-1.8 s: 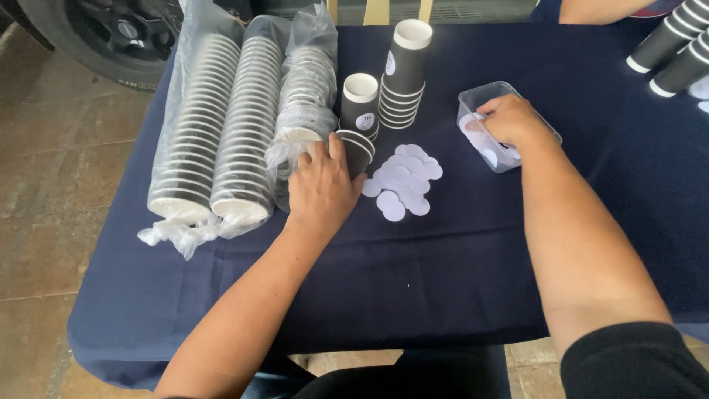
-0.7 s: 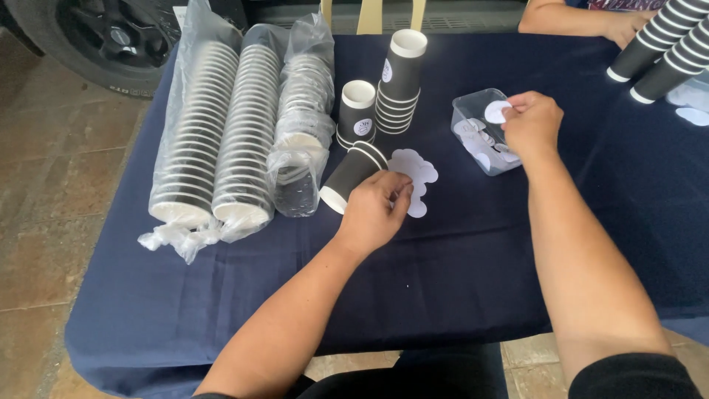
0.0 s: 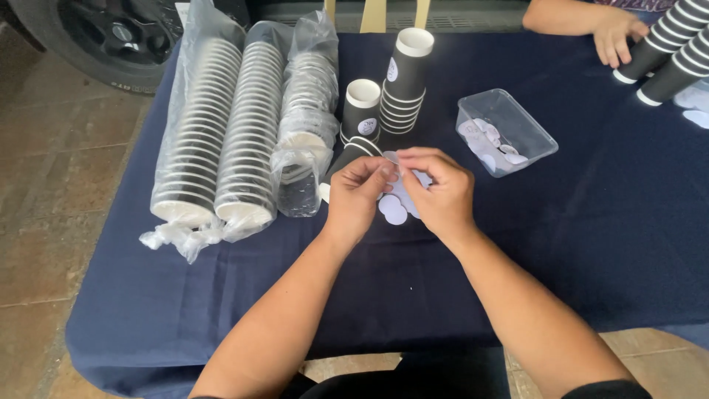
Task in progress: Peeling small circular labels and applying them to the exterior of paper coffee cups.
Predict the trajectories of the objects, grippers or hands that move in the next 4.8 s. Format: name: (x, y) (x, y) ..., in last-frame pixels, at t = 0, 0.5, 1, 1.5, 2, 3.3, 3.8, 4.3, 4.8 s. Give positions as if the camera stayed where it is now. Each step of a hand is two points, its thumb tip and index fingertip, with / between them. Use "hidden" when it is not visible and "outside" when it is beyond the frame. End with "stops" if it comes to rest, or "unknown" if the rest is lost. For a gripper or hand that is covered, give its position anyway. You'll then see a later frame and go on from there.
left hand: (392, 167)/(396, 165) (400, 171)/(401, 168) stops

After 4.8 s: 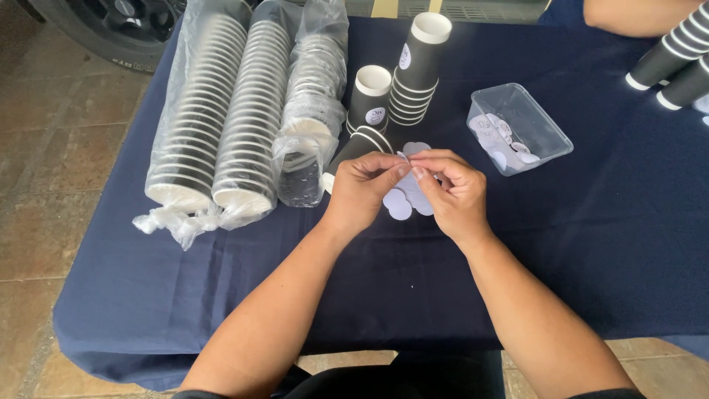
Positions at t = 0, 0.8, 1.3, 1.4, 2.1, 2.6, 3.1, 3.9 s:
black paper cup: (352, 154) (352, 154) (352, 154) (352, 154) (352, 154) (352, 154) (352, 154) (372, 159)
round white logo label: (403, 157) (405, 159) (405, 160) (405, 160) (405, 161) (405, 161) (435, 151) (420, 165)
left hand: (412, 166)/(411, 159) (412, 166)/(412, 160) (413, 169)/(414, 162) (413, 170)/(414, 163) (416, 172)/(416, 169) (415, 171)/(415, 169) (405, 175)/(407, 172) (381, 178)/(361, 138)
right hand: (415, 168)/(413, 164) (414, 167)/(411, 163) (415, 168)/(413, 166) (416, 168)/(414, 166) (419, 166)/(417, 168) (419, 167)/(417, 167) (451, 147)/(443, 145) (437, 164)/(431, 154)

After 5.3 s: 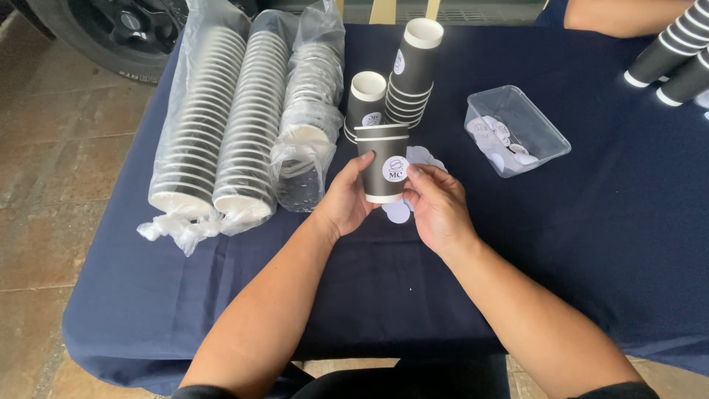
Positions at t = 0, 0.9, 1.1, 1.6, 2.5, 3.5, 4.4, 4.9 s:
black paper cup: (382, 170) (383, 167) (384, 170) (385, 172) (378, 88) (365, 93) stops
black paper cup: (381, 133) (383, 136) (387, 137) (392, 141) (474, 146) (389, 142) (376, 164) (356, 143)
round white logo label: (395, 170) (393, 172) (391, 173) (386, 177) (387, 113) (370, 112) stops
round white logo label: hidden hidden hidden hidden hidden hidden (510, 134) (500, 110)
left hand: (375, 147)/(398, 154) (396, 162)/(399, 162) (403, 167)/(398, 161) (402, 170)/(391, 161) (392, 117)/(359, 71) (386, 177)/(363, 120) (363, 162)/(324, 136) (401, 157)/(395, 155)
right hand: (408, 168)/(405, 168) (397, 168)/(398, 164) (397, 175)/(414, 162) (399, 172)/(407, 154) (505, 129)/(469, 127) (491, 119)/(492, 108) (508, 134)/(505, 125) (507, 106)/(507, 107)

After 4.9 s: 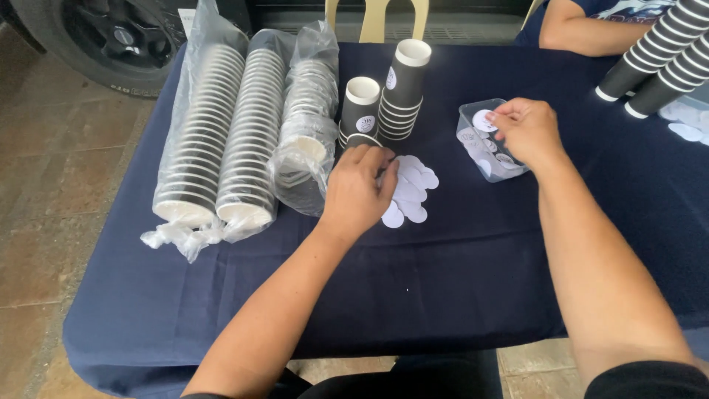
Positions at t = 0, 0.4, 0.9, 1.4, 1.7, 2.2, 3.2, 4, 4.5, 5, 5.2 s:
round white logo label: (485, 121) (398, 156) (414, 172) (404, 178) (393, 176) (393, 173) stops
round white logo label: hidden hidden (421, 179) (405, 190) (395, 197) stops
left hand: (395, 165)/(390, 162) (397, 169)/(385, 158) (381, 187)/(386, 176) (398, 190)/(402, 186) (392, 181)/(396, 180) stops
right hand: (491, 118)/(492, 119) (414, 164)/(406, 160) (424, 173)/(419, 167) (409, 179)/(409, 174) (401, 180)/(398, 177) stops

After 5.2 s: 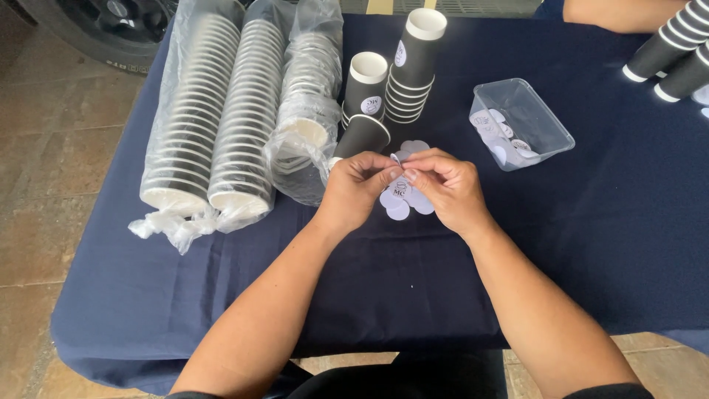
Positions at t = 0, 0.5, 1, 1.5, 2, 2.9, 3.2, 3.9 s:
black paper cup: (361, 137) (361, 137) (361, 137) (361, 137) (361, 137) (364, 136) (366, 139) (410, 163)
round white logo label: (397, 160) (397, 160) (400, 166) (404, 176) (411, 169) (412, 193) (411, 190) (476, 96)
left hand: (402, 169)/(400, 166) (402, 170)/(401, 166) (392, 177)/(397, 173) (397, 182)/(402, 178) (400, 184)/(404, 181) (407, 189)/(385, 154) (395, 176)/(372, 143) (388, 159)/(395, 162)
right hand: (405, 171)/(403, 167) (406, 170)/(404, 166) (442, 147)/(432, 148) (413, 178)/(409, 172) (424, 169)/(419, 164) (420, 196)/(412, 192) (423, 186)/(418, 183) (433, 161)/(470, 109)

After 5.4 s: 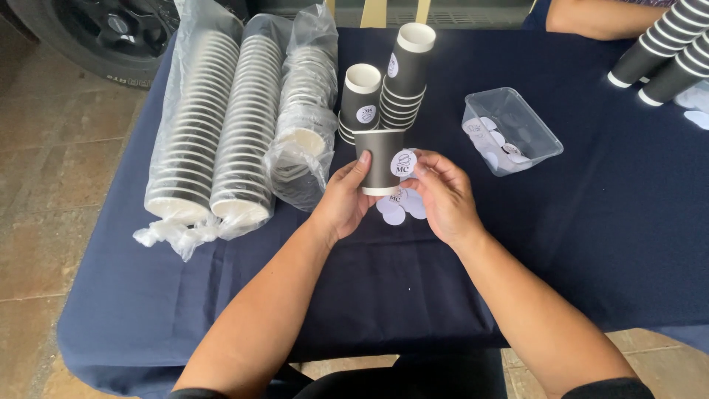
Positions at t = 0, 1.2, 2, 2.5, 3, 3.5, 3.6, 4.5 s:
black paper cup: (379, 162) (378, 164) (380, 168) (380, 167) (391, 173) (391, 170) (395, 169) (360, 52)
round white logo label: (403, 163) (397, 168) (389, 174) (389, 174) (395, 186) (390, 195) (392, 194) (378, 61)
left hand: (373, 147)/(389, 156) (372, 152)/(380, 153) (364, 150)/(390, 153) (396, 167)/(390, 159) (418, 197)/(400, 175) (412, 195)/(377, 150) (416, 194)/(382, 153) (372, 68)/(332, 18)
right hand: (418, 165)/(412, 164) (412, 170)/(407, 172) (399, 177)/(398, 180) (398, 177)/(397, 180) (409, 167)/(414, 145) (385, 189)/(396, 149) (391, 185)/(395, 152) (436, 151)/(450, 127)

